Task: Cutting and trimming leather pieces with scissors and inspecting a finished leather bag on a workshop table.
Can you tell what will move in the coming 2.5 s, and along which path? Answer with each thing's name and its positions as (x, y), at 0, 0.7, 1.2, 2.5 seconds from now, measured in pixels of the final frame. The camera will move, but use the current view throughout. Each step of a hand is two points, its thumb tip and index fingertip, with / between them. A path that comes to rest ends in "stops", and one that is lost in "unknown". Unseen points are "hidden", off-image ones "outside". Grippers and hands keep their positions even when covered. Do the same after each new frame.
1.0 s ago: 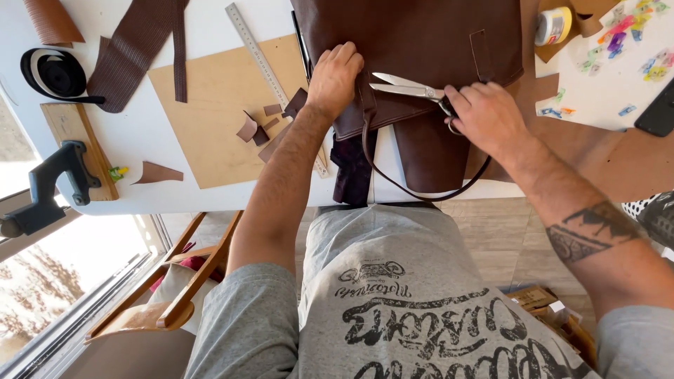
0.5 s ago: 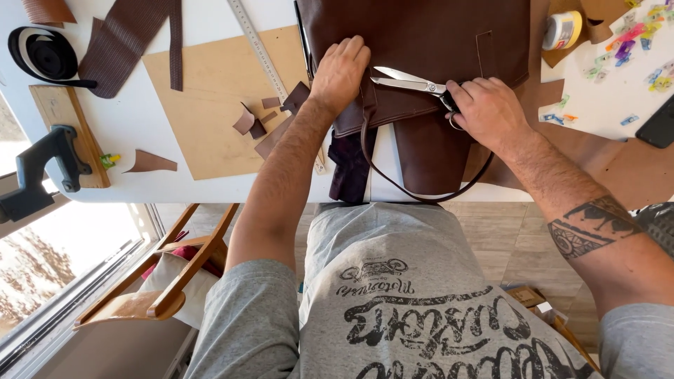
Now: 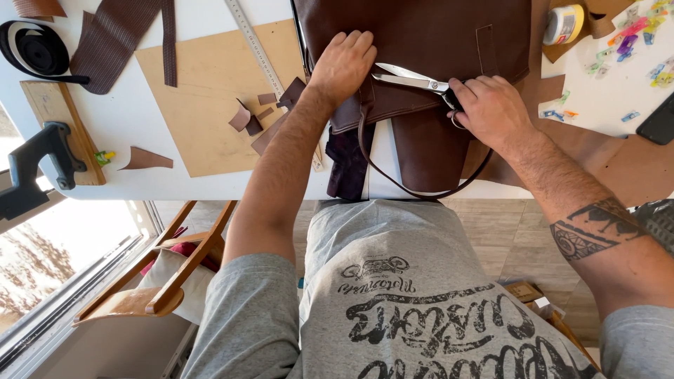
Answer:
metal scissors with black handles: (435, 85) (419, 76) (476, 76) (519, 84)
left hand: (358, 59)/(367, 59) (362, 56)/(363, 56) (233, 47)/(240, 39) (468, 32)/(472, 41)
right hand: (452, 114)/(453, 81) (438, 104)/(437, 69) (474, 114)/(493, 85) (521, 120)/(540, 87)

